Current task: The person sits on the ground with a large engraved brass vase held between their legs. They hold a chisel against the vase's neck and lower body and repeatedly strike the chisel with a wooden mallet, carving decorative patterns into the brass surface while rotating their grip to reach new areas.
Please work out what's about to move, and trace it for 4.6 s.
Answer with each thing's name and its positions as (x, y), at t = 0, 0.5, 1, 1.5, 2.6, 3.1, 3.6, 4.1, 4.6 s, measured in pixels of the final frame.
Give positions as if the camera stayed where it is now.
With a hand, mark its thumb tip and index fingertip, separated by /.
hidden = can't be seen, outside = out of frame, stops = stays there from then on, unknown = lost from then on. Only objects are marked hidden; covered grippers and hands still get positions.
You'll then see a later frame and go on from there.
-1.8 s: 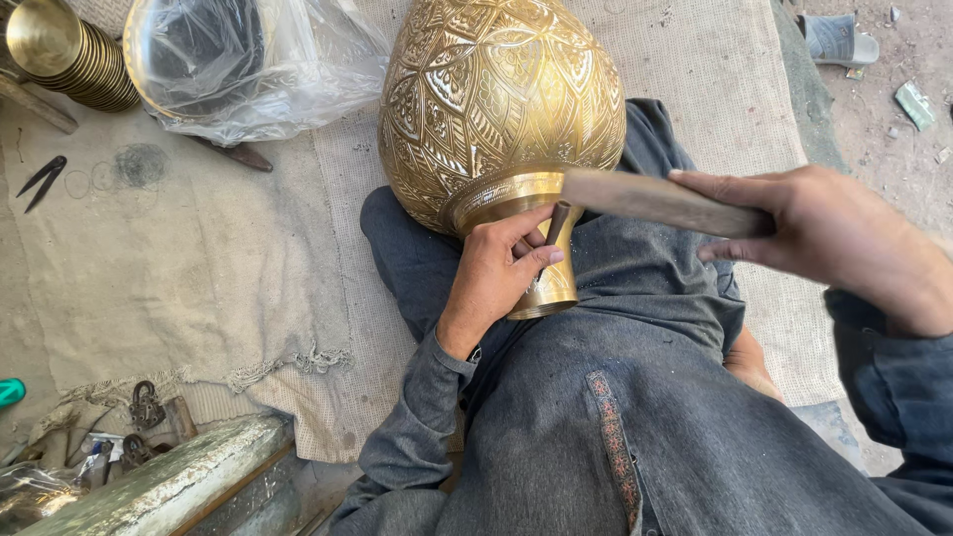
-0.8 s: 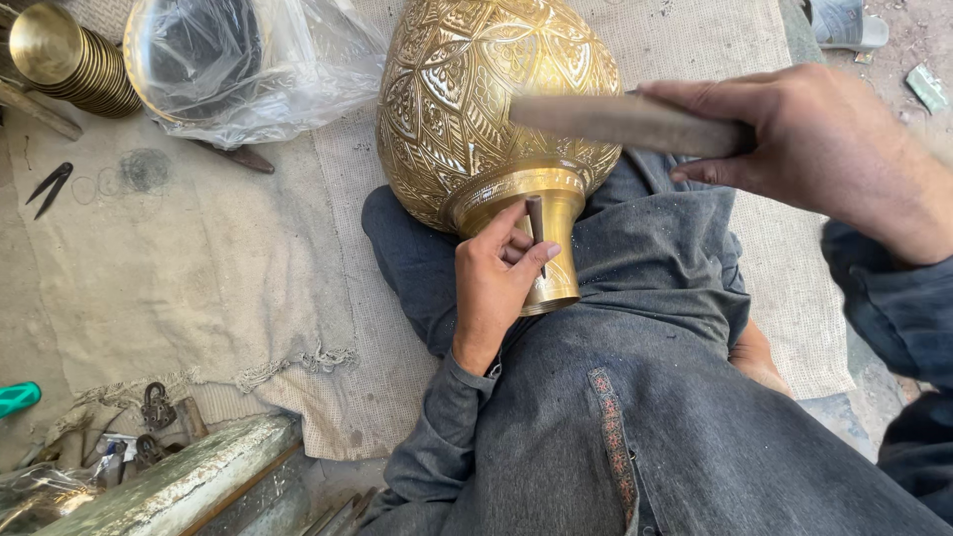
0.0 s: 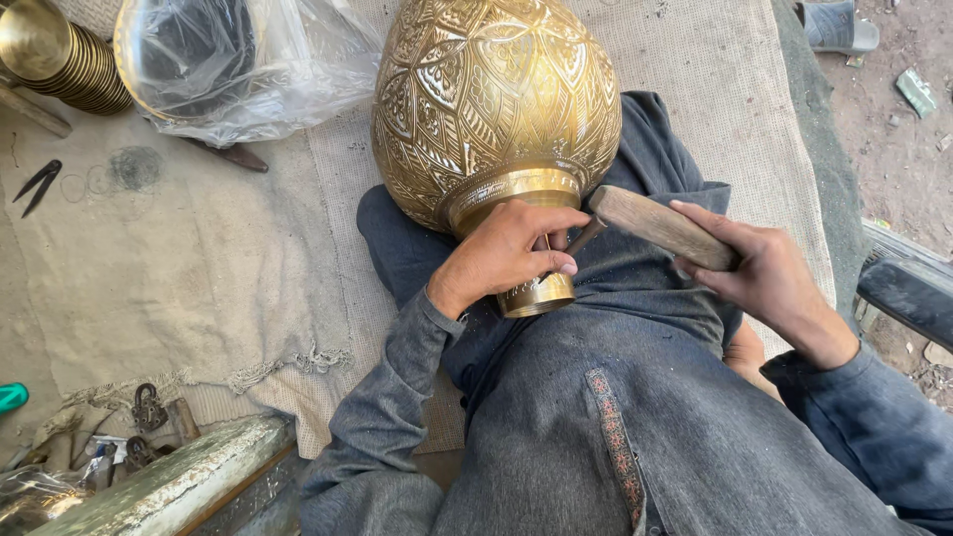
wooden mallet stick: (688, 238) (736, 206) (707, 189) (707, 172) (731, 227) (733, 237) (695, 256) (676, 245) (682, 237)
small metal chisel: (582, 240) (584, 238) (544, 236) (540, 241) (590, 248) (601, 269) (602, 264) (589, 251) (574, 240)
left hand: (576, 267)/(592, 218) (575, 266)/(592, 217) (557, 254)/(541, 208) (558, 253)/(532, 216) (580, 280)/(599, 231) (582, 293)/(609, 260) (588, 289)/(622, 249) (581, 277)/(600, 231) (571, 270)/(577, 218)
right hand: (685, 277)/(682, 214) (692, 244)/(708, 196) (697, 232)/(669, 163) (693, 216)/(669, 137) (690, 266)/(692, 214) (688, 257)/(706, 245) (679, 279)/(693, 250) (673, 274)/(686, 249) (684, 271)/(696, 235)

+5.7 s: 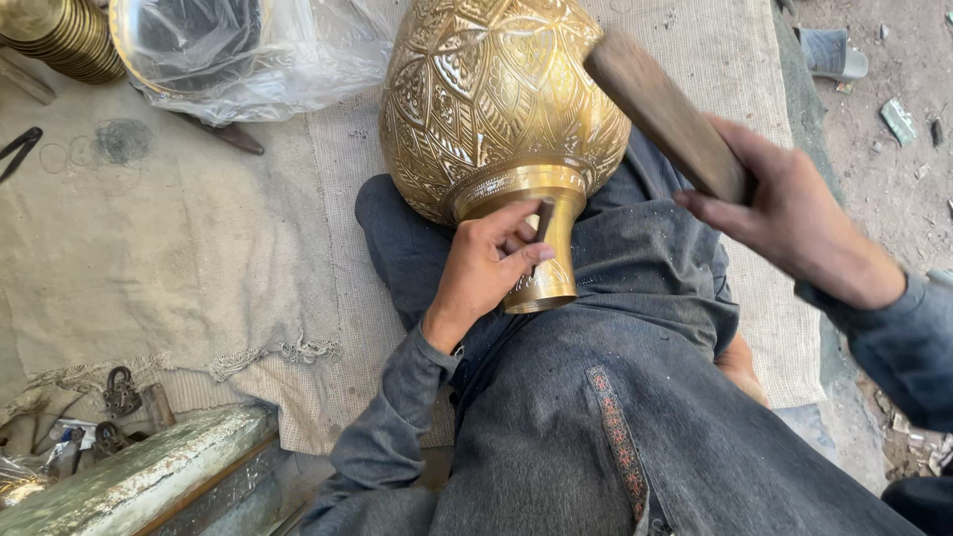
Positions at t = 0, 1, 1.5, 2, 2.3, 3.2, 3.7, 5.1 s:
wooden mallet stick: (688, 134) (560, 117) (602, 102) (679, 155) (725, 189) (717, 254) (749, 164) (725, 233)
small metal chisel: (541, 232) (499, 250) (515, 237) (511, 230) (563, 249) (589, 276) (551, 243) (549, 219)
left hand: (553, 254)/(547, 204) (516, 247)/(487, 228) (534, 243)/(508, 209) (531, 236)/(512, 200) (559, 273)/(579, 227) (570, 296)/(607, 266) (558, 270)/(565, 221) (545, 244)/(562, 212)
right hand: (684, 209)/(688, 125) (618, 123)/(528, 79) (637, 150)/(558, 64) (709, 209)/(673, 118) (691, 257)/(710, 216) (705, 265)/(724, 241) (699, 232)/(723, 213) (709, 242)/(737, 224)

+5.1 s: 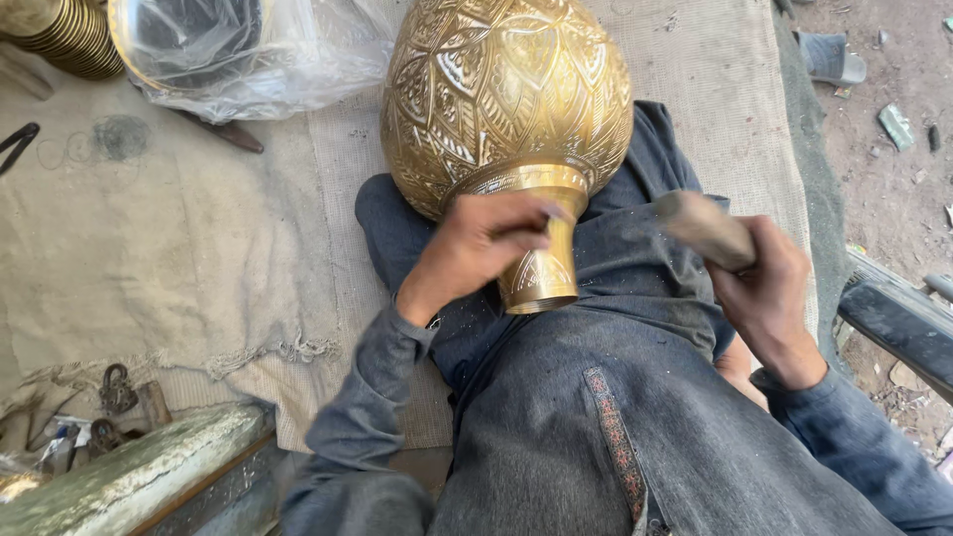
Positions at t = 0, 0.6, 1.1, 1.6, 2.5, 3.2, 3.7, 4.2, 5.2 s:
wooden mallet stick: (715, 237) (727, 243) (722, 196) (723, 212) (720, 199) (723, 191) (724, 192) (693, 192) (680, 183)
small metal chisel: (545, 222) (438, 214) (629, 162) (639, 174) (636, 173) (632, 171) (627, 173) (626, 173) (617, 173)
left hand: (542, 245)/(557, 215) (457, 225)/(441, 204) (616, 188)/(648, 145) (619, 194)/(658, 159) (615, 184)/(651, 154) (612, 189)/(647, 157) (611, 190)/(642, 158) (612, 191)/(638, 160) (606, 199)/(627, 160)
right hand: (699, 245)/(726, 227) (640, 262)/(654, 244) (689, 237)/(708, 204) (690, 245)/(717, 205) (683, 229)/(707, 205) (684, 223)/(712, 197) (681, 223)/(712, 200) (664, 229)/(689, 202) (655, 233)/(686, 181)

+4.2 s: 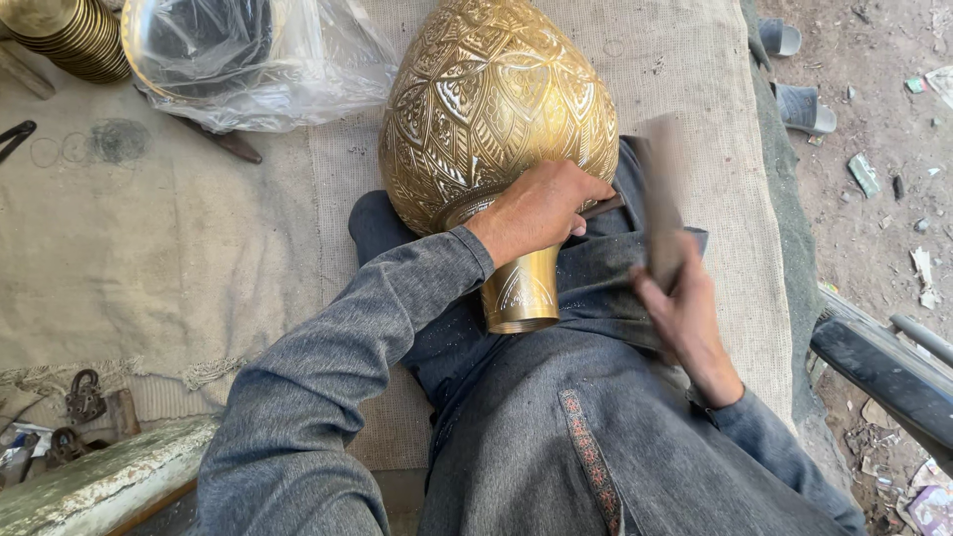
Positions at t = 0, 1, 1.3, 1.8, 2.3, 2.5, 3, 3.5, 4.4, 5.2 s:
wooden mallet stick: (664, 231) (651, 221) (675, 220) (687, 208) (679, 200) (692, 196) (682, 184) (647, 212) (684, 174) (639, 212)
small metal chisel: (600, 208) (591, 209) (588, 207) (583, 208) (581, 209) (579, 209) (576, 209) (570, 209) (562, 211) (555, 215)
left hand: (587, 225)/(612, 197) (580, 233)/(601, 197) (581, 232)/(600, 189) (577, 233)/(597, 191) (578, 234)/(595, 191) (575, 231)/(592, 188) (575, 230)/(588, 188) (569, 231)/(580, 188) (564, 235)/(574, 188) (555, 238)/(557, 189)
right hand: (636, 265)/(661, 240) (626, 268)/(656, 220) (639, 249)/(657, 215) (651, 239)/(678, 199) (645, 240)/(676, 193) (659, 227)/(686, 185) (653, 228)/(678, 186) (634, 259)/(651, 186) (660, 220)/(689, 165) (649, 268)/(644, 192)

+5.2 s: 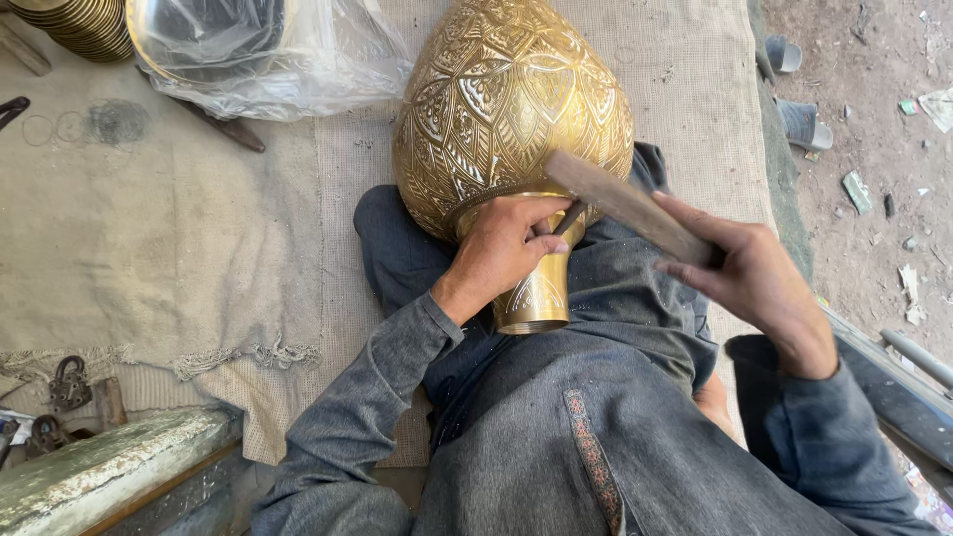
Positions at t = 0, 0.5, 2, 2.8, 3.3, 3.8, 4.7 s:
wooden mallet stick: (652, 222) (591, 172) (451, 125) (475, 119) (497, 129) (514, 111) (541, 114)
small metal chisel: (567, 220) (443, 232) hidden hidden hidden hidden (461, 228)
left hand: (567, 244)/(571, 194) (457, 231)/(430, 221) (457, 233)/(429, 221) (458, 231)/(436, 217) (462, 234)/(437, 217) (467, 231)/(444, 215) (475, 225)/(459, 217)
right hand: (660, 278)/(658, 202) (627, 229)/(624, 135) (421, 204)/(393, 201) (466, 209)/(418, 194) (481, 227)/(441, 203) (469, 198)/(437, 186) (502, 192)/(413, 207)

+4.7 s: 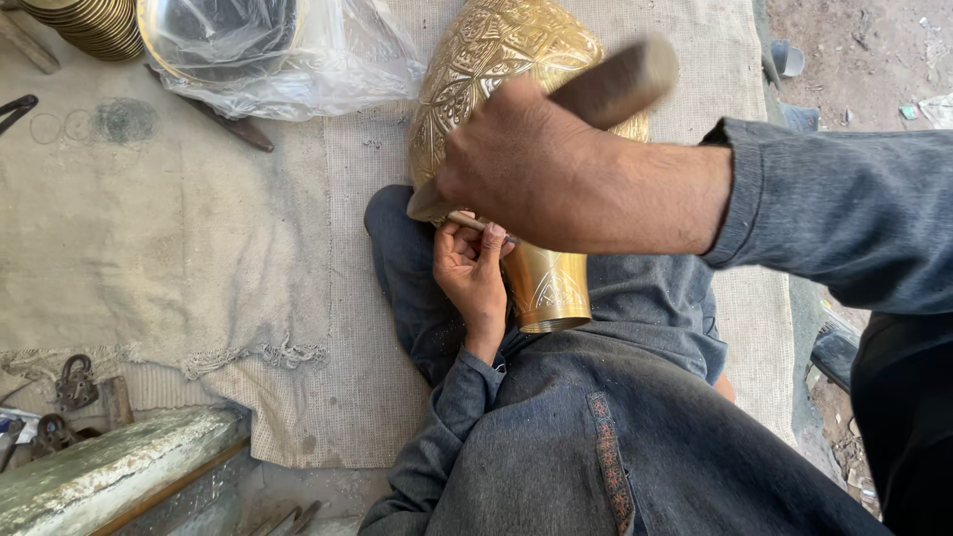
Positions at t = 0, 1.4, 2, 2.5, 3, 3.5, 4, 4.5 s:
wooden mallet stick: (566, 113) (597, 126) (495, 141) (521, 130) (510, 122) (592, 125) (574, 129) (539, 130)
small metal chisel: (479, 226) (497, 229) (500, 225) (506, 227) (508, 231) (510, 228) (514, 228) (519, 228)
left hand: (493, 224)/(476, 216) (509, 227)/(492, 215) (517, 227)/(499, 217) (525, 230)/(508, 220) (522, 230)/(502, 210) (529, 229)/(511, 209) (533, 228)/(514, 208) (538, 230)/(518, 209)
right hand: (525, 190)/(436, 205) (555, 175)/(523, 165) (495, 182)/(448, 110) (511, 161)/(463, 96) (529, 173)/(483, 65) (551, 175)/(496, 125) (539, 177)/(501, 116) (549, 172)/(502, 100)

